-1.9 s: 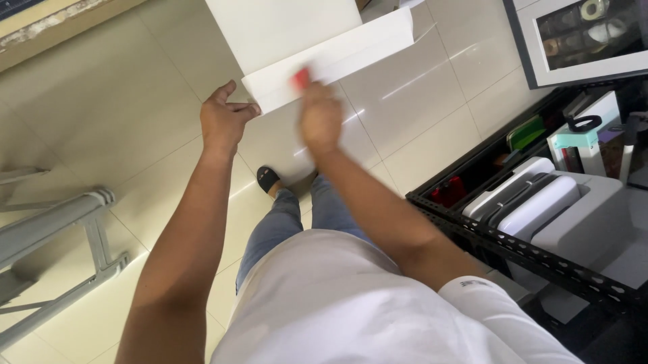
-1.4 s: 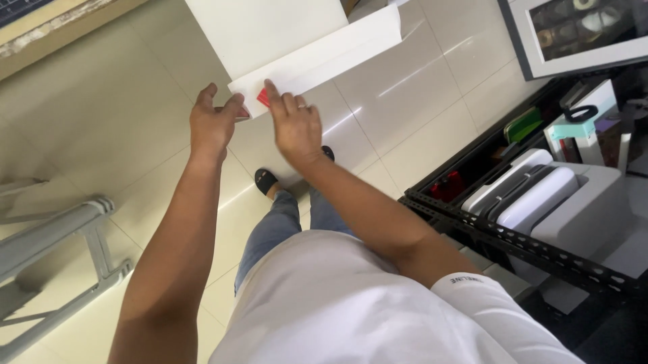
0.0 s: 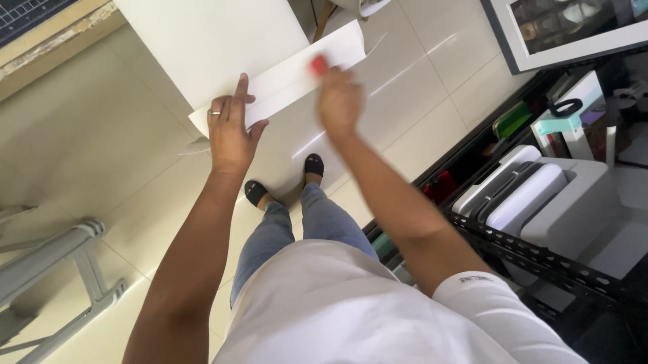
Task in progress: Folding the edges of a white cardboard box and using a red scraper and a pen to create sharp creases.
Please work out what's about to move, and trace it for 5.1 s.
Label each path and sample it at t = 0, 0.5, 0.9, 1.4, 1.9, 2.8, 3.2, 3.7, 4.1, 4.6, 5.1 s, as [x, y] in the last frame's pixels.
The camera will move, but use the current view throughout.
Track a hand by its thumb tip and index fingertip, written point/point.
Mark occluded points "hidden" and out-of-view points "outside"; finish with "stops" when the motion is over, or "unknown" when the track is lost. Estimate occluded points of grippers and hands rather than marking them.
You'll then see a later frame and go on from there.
red scraper: [320, 67] [371, 34] [353, 75] [341, 59] [290, 87] [356, 76] [336, 76] [330, 69] [325, 64] [336, 69] [325, 75]
folded white cardboard box piece: [278, 81] [280, 82] [271, 85] [241, 106] [242, 106] [244, 108] [243, 109] [243, 108] [243, 113] [244, 106] [241, 113]
left hand: [267, 122]/[243, 77] [273, 116]/[264, 76] [263, 119]/[266, 94] [286, 104]/[286, 84] [286, 109]/[274, 75] [300, 85]/[330, 68] [314, 96]/[326, 72] [313, 95]/[323, 72] [316, 100]/[319, 72] [316, 95]/[318, 41] [284, 113]/[279, 92]
right hand: [332, 85]/[335, 63] [371, 47]/[380, 23] [345, 71]/[352, 51] [343, 67]/[348, 40] [308, 96]/[291, 71] [360, 80]/[346, 59] [345, 64]/[334, 70] [347, 59]/[330, 64] [337, 56]/[326, 57] [339, 73]/[338, 62] [331, 85]/[330, 71]

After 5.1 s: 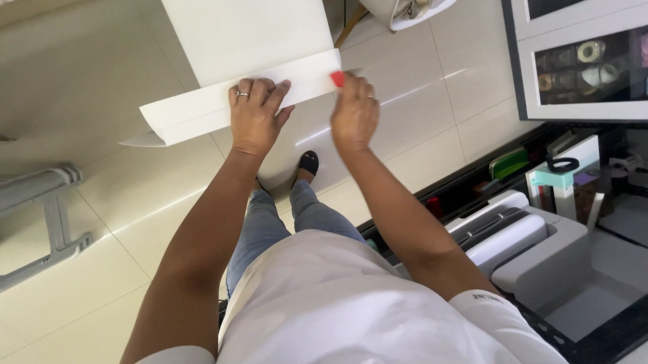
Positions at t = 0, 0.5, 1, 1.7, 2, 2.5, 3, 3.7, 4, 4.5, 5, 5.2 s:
red scraper: [338, 79] [352, 71] [334, 69] [310, 71] [276, 82] [332, 79] [322, 72] [218, 105] [320, 70] [289, 76] [210, 104] [196, 100]
left hand: [289, 107]/[287, 86] [291, 104]/[286, 84] [292, 102]/[287, 84] [295, 99]/[276, 75] [296, 105]/[250, 66] [267, 110]/[251, 97] [236, 117]/[203, 92] [229, 123]/[187, 79] [243, 119]/[231, 104] [253, 115]/[239, 102] [239, 123]/[194, 98] [239, 121]/[131, 91]
right hand: [342, 91]/[344, 77] [362, 74]/[356, 68] [351, 70]/[337, 64] [321, 71]/[314, 68] [287, 81]/[280, 76] [337, 84]/[336, 61] [329, 83]/[333, 55] [237, 119]/[219, 84] [330, 79]/[325, 50] [302, 74]/[282, 65] [218, 105]/[195, 93] [212, 102]/[179, 84]

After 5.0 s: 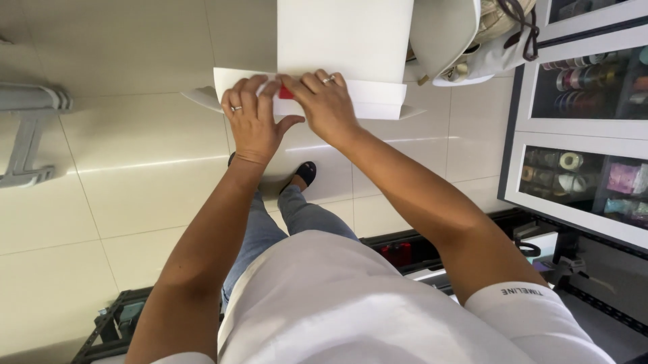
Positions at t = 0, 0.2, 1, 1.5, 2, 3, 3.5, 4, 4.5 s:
red scraper: [287, 92] [275, 84] [368, 101] [337, 89] [311, 96] [381, 107] [414, 110] [426, 102] outside
folded white cardboard box piece: [311, 95] [309, 93] [359, 98] [360, 96] [357, 98] [353, 96] [357, 101] [356, 100] [359, 92]
left hand: [300, 117]/[277, 81] [300, 116]/[229, 53] [318, 116]/[264, 83] [305, 114]/[275, 109] [304, 112]/[276, 114] [297, 113]/[271, 114] [290, 115]/[271, 108] [291, 112]/[271, 106] [297, 110]/[284, 81]
right hand: [293, 95]/[279, 77] [286, 90]/[269, 64] [374, 103]/[366, 85] [344, 90]/[336, 74] [324, 96]/[313, 84] [387, 114]/[394, 93] [409, 120]/[420, 115] [423, 110]/[444, 95] [498, 92]/[511, 75]

